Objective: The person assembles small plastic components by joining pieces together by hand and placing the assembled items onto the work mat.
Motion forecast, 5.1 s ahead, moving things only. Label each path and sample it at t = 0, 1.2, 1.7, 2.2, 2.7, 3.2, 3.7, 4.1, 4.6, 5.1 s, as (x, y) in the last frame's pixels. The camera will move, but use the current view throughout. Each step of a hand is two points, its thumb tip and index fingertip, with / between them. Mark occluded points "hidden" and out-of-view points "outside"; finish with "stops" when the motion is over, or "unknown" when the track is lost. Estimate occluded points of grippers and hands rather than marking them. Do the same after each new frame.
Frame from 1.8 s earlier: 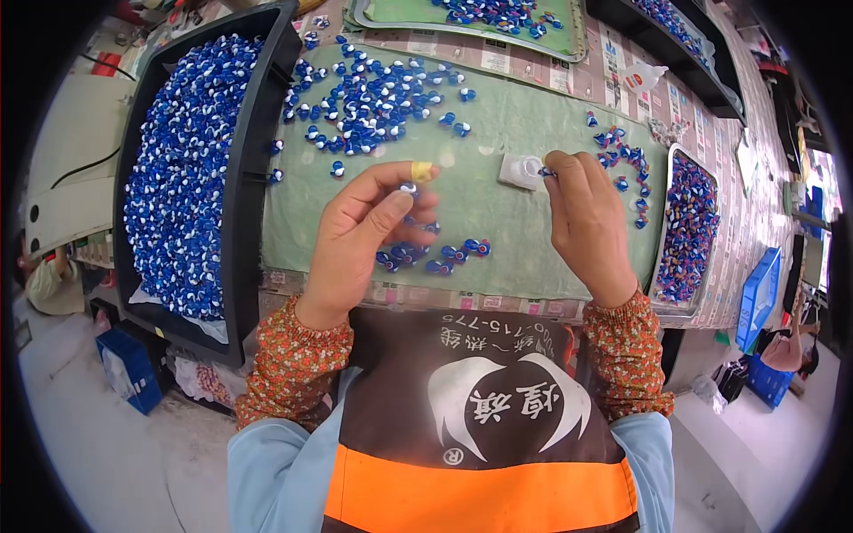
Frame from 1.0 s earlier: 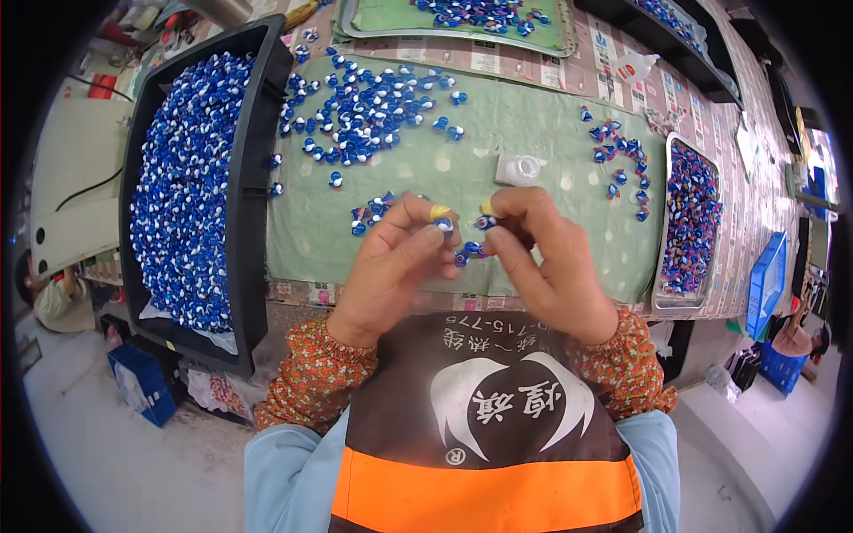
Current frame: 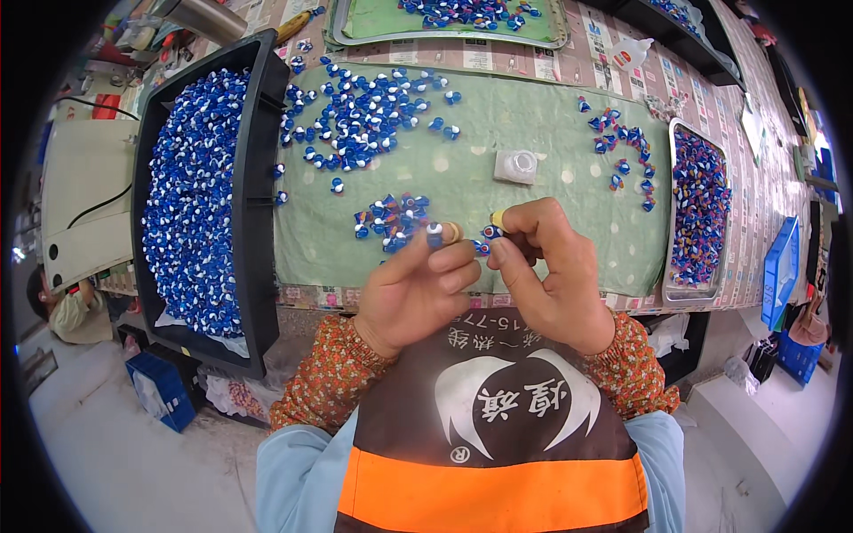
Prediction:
blue and red plastic piece: (490, 232) (506, 233) (509, 236) (508, 232) (380, 264) (449, 202) (539, 195) (543, 165) (531, 165) (470, 243)
blue and white plastic piece: (435, 235) (321, 231) (314, 211) (333, 241) (377, 269) (431, 302) (425, 285) (425, 253) (437, 249) (443, 243)
left hand: (414, 225)/(444, 236) (327, 235)/(312, 239) (308, 215)/(297, 216) (324, 238)/(338, 245) (428, 284)/(452, 299) (430, 290)/(454, 309) (419, 273)/(436, 290) (416, 254)/(418, 251) (433, 250)/(433, 242) (431, 241)/(435, 234)
right hand: (500, 245)/(505, 227) (516, 244)/(522, 232) (518, 246)/(523, 233) (518, 244)/(522, 229) (412, 270)/(390, 238) (458, 216)/(454, 193) (545, 208)/(547, 182) (558, 174)/(555, 155) (546, 173)/(540, 154) (481, 259)/(484, 231)

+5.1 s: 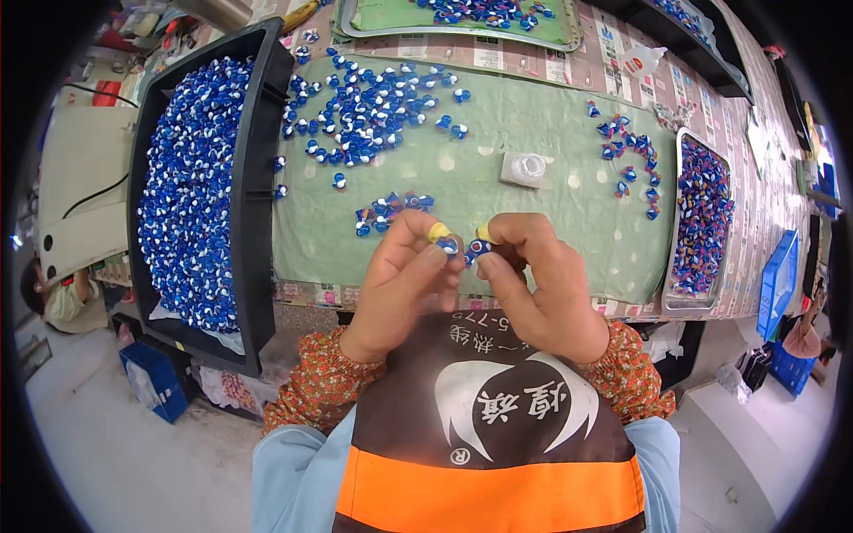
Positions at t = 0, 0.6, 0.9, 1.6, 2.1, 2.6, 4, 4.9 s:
blue and red plastic piece: (477, 248) (474, 261) (474, 262) (474, 266) (511, 240) (498, 245) stops
blue and white plastic piece: (448, 245) (457, 260) (458, 261) (460, 266) (498, 238) (486, 241) stops
blue and red plastic piece: hidden hidden hidden hidden hidden (623, 189) (607, 189) (588, 206)
left hand: (435, 242)/(439, 235) (453, 269)/(444, 248) (456, 271)/(445, 252) (458, 275)/(449, 258) (446, 253)/(442, 225) (409, 237)/(407, 222) (321, 175)/(320, 167) (362, 169)/(359, 159)
right hand: (486, 263)/(490, 235) (478, 274)/(484, 261) (477, 272)/(483, 264) (479, 273)/(484, 269) (518, 252)/(519, 237) (534, 256)/(540, 232) (612, 203)/(614, 202) (586, 217)/(595, 198)

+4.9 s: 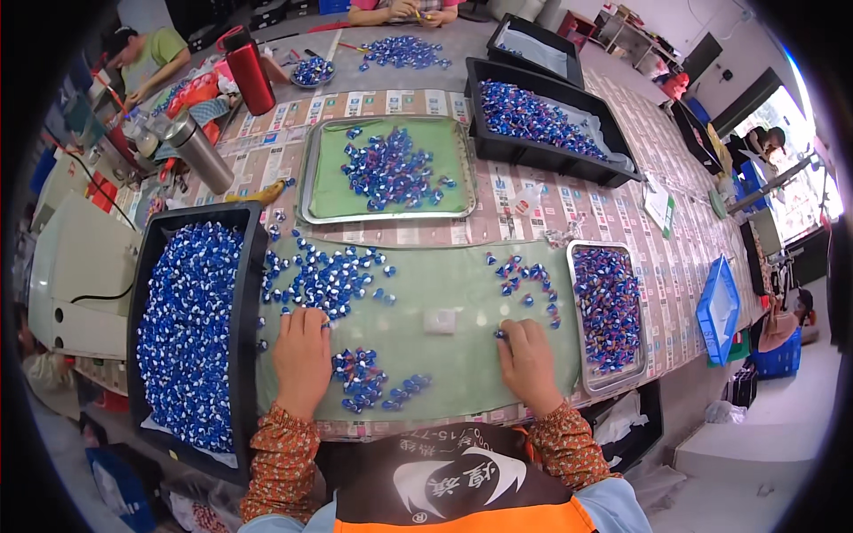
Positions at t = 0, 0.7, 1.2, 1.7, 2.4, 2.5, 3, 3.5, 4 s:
blue and red plastic piece: (500, 334) (499, 327) (451, 319) (438, 333) (402, 384) (403, 388) (408, 392) (377, 378) hidden
blue and white plastic piece: (325, 325) (316, 336) (365, 370) (377, 374) (393, 386) (394, 390) (399, 394) (365, 379) hidden
left hand: (323, 331)/(320, 323) (316, 339)/(312, 328) (362, 375)/(361, 364) (373, 377)/(378, 370) (389, 392)/(389, 378) (393, 396)/(388, 381) (398, 400)/(394, 390) (366, 387)/(361, 373) (339, 380)/(340, 362)
right hand: (503, 342)/(506, 326) (503, 335)/(503, 323) (465, 322)/(453, 309) (454, 337)/(444, 322) (412, 393)/(413, 383) (412, 396)/(415, 389) (415, 399)/(417, 394) (464, 338)/(466, 327) (516, 268)/(514, 261)

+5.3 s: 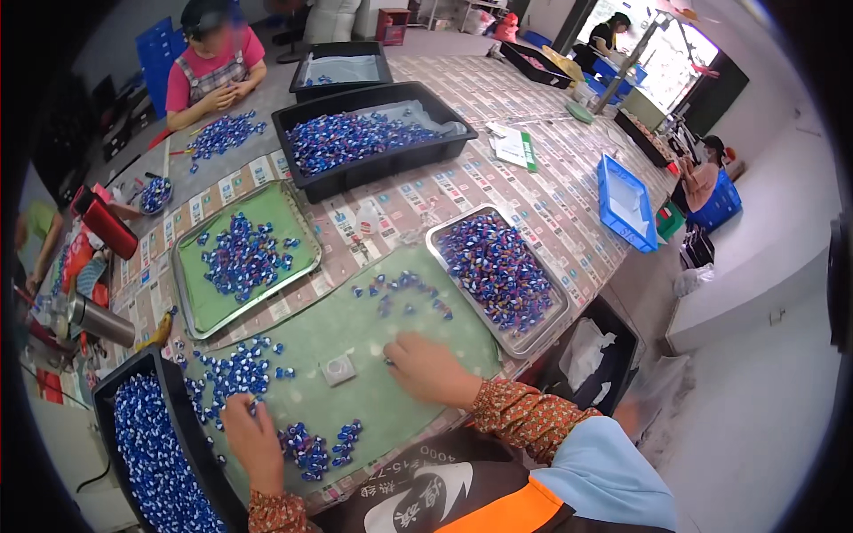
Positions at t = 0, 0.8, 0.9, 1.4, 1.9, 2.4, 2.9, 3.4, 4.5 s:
blue and red plastic piece: (389, 360) (381, 354) (375, 358) (354, 359) (342, 363) (330, 429) (331, 446) (337, 447) hidden
blue and white plastic piece: (253, 405) (246, 446) (250, 451) (294, 444) (307, 446) (313, 444) (328, 449) (333, 451) hidden
left hand: (258, 408)/(250, 404) (243, 448)/(238, 436) (247, 453)/(243, 443) (288, 447)/(286, 439) (308, 452)/(305, 442) (307, 450)/(311, 439) (328, 454)/(320, 445) (336, 455)/(328, 447) (256, 443)/(249, 436)
right hand: (395, 370)/(394, 357) (387, 360)/(386, 349) (382, 363)/(380, 352) (364, 360)/(352, 350) (356, 363)/(340, 357) (342, 425)/(327, 418) (342, 447)/(336, 442) (346, 447)/(342, 444) (420, 311)/(414, 307)

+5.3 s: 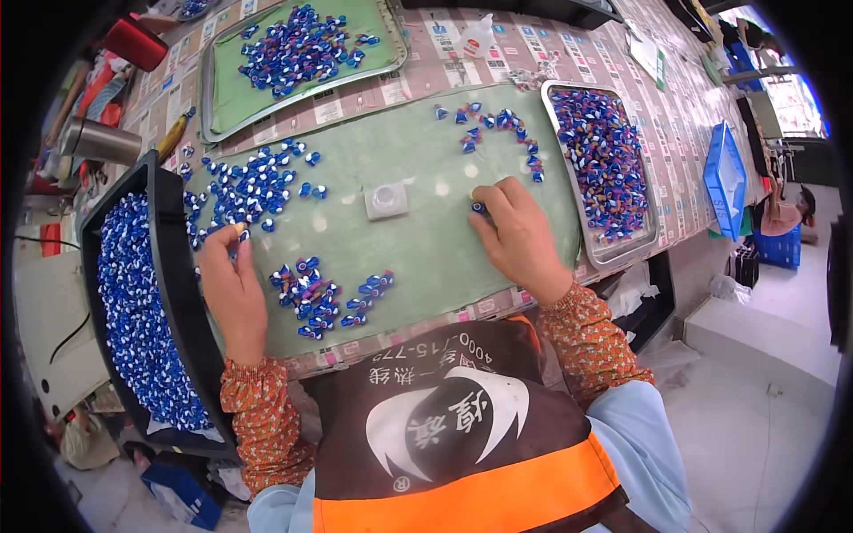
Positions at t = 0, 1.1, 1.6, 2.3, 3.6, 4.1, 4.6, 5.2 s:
blue and red plastic piece: (477, 208) (414, 191) (398, 195) (348, 296) (299, 291) hidden hidden hidden
blue and white plastic piece: (244, 236) (324, 294) (332, 295) (342, 299) (287, 295) hidden hidden hidden
left hand: (244, 245)/(238, 235) (317, 301)/(322, 284) (332, 305)/(329, 291) (333, 309)/(336, 293) (298, 301)/(290, 288) (275, 283)/(270, 270) (273, 227)/(271, 216) (269, 238)/(266, 225)
right hand: (477, 218)/(479, 195) (428, 197)/(412, 179) (426, 201)/(399, 188) (363, 306)/(355, 291) (484, 148)/(479, 136) (482, 179)/(492, 180) (487, 180)/(498, 185) (498, 211)/(488, 190)

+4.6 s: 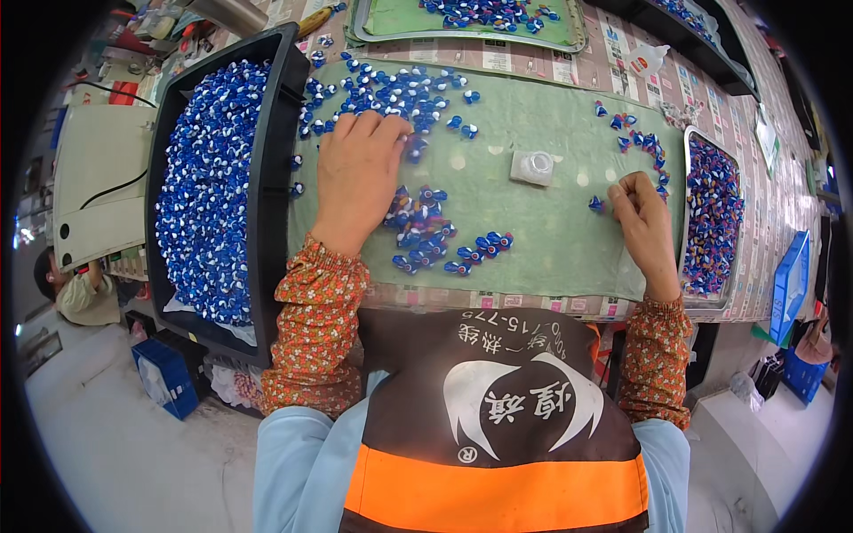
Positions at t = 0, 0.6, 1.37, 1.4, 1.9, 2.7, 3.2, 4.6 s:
blue and red plastic piece: (596, 204) (596, 204) (593, 191) (594, 190) (598, 180) (550, 166) (534, 180) (487, 251)
blue and white plastic piece: hidden (395, 146) (408, 200) (408, 201) (412, 208) (447, 225) (452, 228) (473, 251)
left hand: (399, 146)/(403, 134) (393, 154)/(396, 140) (397, 198)/(422, 185) (398, 199)/(424, 187) (405, 208)/(421, 194) (440, 231)/(445, 216) (444, 234)/(453, 223) (468, 261)/(467, 241)
right hand: (614, 189)/(620, 198) (615, 221)/(615, 199) (602, 191)/(604, 185) (601, 188)/(603, 184) (605, 186)/(610, 171) (566, 176)/(556, 156) (552, 192)/(542, 169) (496, 262)/(498, 252)

